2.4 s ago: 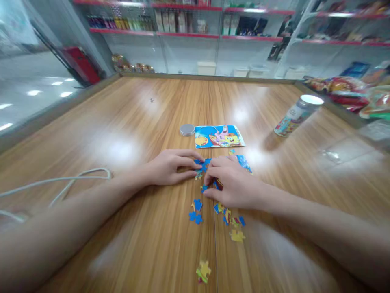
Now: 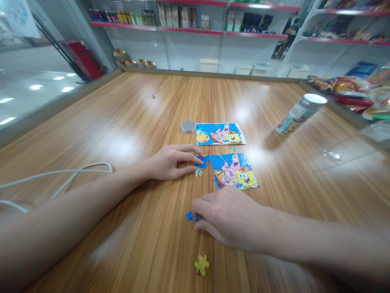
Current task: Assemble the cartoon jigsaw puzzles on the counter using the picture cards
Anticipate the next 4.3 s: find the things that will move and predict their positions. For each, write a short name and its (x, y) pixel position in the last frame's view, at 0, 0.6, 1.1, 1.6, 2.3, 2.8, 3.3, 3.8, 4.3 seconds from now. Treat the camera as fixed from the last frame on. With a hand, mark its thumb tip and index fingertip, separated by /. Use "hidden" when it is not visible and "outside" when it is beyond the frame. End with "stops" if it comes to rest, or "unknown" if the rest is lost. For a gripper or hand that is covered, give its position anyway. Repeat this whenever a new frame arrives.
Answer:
solid blue puzzle piece: (193, 216) (192, 227) (206, 163) (207, 162) (209, 161) (207, 161) (212, 162) (209, 162) (209, 162)
right hand: (198, 226)/(202, 219) (199, 226)/(200, 221) (211, 164)/(204, 164) (213, 163)/(207, 160) (215, 160)/(211, 161) (213, 163)/(209, 163) (217, 162)/(210, 158) (215, 176)/(209, 175) (207, 201)/(212, 197)

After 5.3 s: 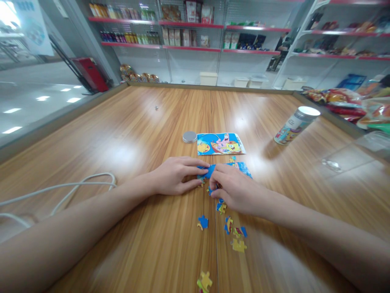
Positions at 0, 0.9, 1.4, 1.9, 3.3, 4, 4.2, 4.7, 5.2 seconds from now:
blue puzzle piece with yellow tip: (210, 190) (208, 182) (207, 180) (207, 182) (207, 181) (208, 181) stops
right hand: (214, 192)/(214, 191) (213, 182)/(213, 182) (208, 184)/(209, 177) (209, 184)/(208, 181) (207, 182)/(209, 184) (211, 182)/(208, 178) (208, 184)/(208, 181) (209, 187)/(211, 183) (210, 186)/(213, 182)

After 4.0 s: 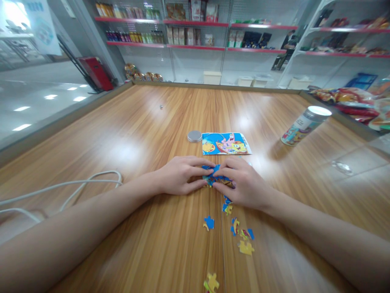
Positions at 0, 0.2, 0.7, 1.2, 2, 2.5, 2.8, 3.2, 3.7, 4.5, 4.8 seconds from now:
left hand: (206, 183)/(215, 175) (206, 183)/(215, 176) (204, 183)/(215, 175) (204, 183)/(216, 174) (205, 184)/(215, 175) (204, 184)/(216, 174) (206, 189)/(219, 181) (209, 195)/(221, 184) (209, 195)/(222, 187) (207, 185)/(218, 174) (208, 185)/(218, 175)
right hand: (216, 183)/(213, 178) (214, 184)/(213, 181) (214, 187)/(217, 183) (215, 186)/(218, 182) (219, 181)/(222, 185) (223, 193)/(225, 189) (231, 179)/(226, 180) (228, 183)/(227, 187) (227, 184)/(226, 186) (238, 206)/(236, 210) (227, 212)/(224, 214)

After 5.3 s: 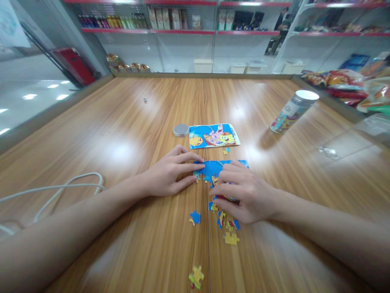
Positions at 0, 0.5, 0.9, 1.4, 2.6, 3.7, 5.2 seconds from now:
blue puzzle piece with orange edge: (195, 217) (195, 217) (195, 217) (195, 217) (195, 217) (200, 198) (198, 203)
blue puzzle piece with yellow and red stripes: (221, 219) (213, 217) stops
left hand: (195, 179)/(207, 169) (193, 176)/(207, 168) (193, 177)/(207, 170) (194, 180)/(207, 172) (194, 180)/(206, 175) (195, 180)/(208, 173) (193, 200)/(204, 201)
right hand: (217, 201)/(216, 198) (210, 203)/(211, 201) (211, 208)/(206, 205) (204, 246)/(201, 236) (208, 203)/(197, 207) (199, 201)/(208, 192) (220, 182)/(210, 164)

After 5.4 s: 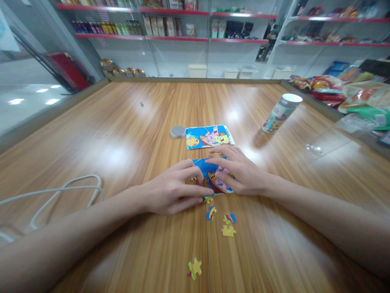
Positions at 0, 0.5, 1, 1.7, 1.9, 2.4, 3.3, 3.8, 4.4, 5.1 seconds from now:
blue puzzle piece with orange edge: (192, 203) (183, 211) stops
yellow and blue puzzle piece: (208, 199) (199, 195) (197, 192) (198, 195) (198, 197) (196, 203) (192, 206) stops
red, yellow and blue puzzle piece: (230, 219) (230, 219) (230, 219) (230, 219) (230, 219) (230, 219) (227, 221) (224, 216) (227, 220) (221, 172)
left hand: (199, 199)/(211, 195) (198, 194)/(197, 193) (190, 176)/(199, 169) (191, 179)/(201, 171) (190, 180)/(201, 171) (189, 198)/(195, 202) (191, 178)/(201, 176) (191, 178)/(202, 174) (191, 179)/(202, 173) (193, 180)/(203, 168)
right hand: (217, 175)/(207, 165) (216, 177)/(211, 171) (200, 190)/(201, 192) (203, 197)/(201, 191) (213, 198)/(209, 197) (208, 211)/(213, 204) (233, 214)/(230, 217) (226, 216)/(228, 215) (232, 228)/(231, 219) (222, 175)/(227, 175)

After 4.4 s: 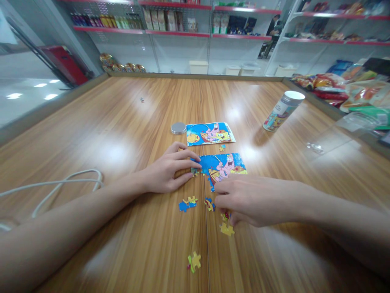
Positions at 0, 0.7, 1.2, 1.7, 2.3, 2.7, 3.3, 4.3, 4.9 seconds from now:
yellow and blue puzzle piece: (193, 201) (193, 201) (193, 201) (193, 201) (193, 201) (193, 201) (193, 203) (199, 206) (200, 206)
red, yellow and blue puzzle piece: (226, 216) (221, 169) (236, 211) (235, 215) stops
left hand: (191, 175)/(202, 170) (193, 176)/(204, 164) (193, 176)/(204, 163) (194, 176)/(203, 163) (193, 176)/(204, 164) (194, 176)/(204, 164) (194, 176)/(204, 165) (194, 186)/(192, 188) (193, 176)/(205, 165)
right hand: (232, 223)/(231, 214) (222, 172)/(227, 172) (238, 212)/(242, 208) (220, 194)/(224, 197) (236, 195)/(239, 203) (229, 205)/(234, 212) (194, 214)/(193, 203) (203, 204)/(202, 201) (214, 208)/(215, 202)

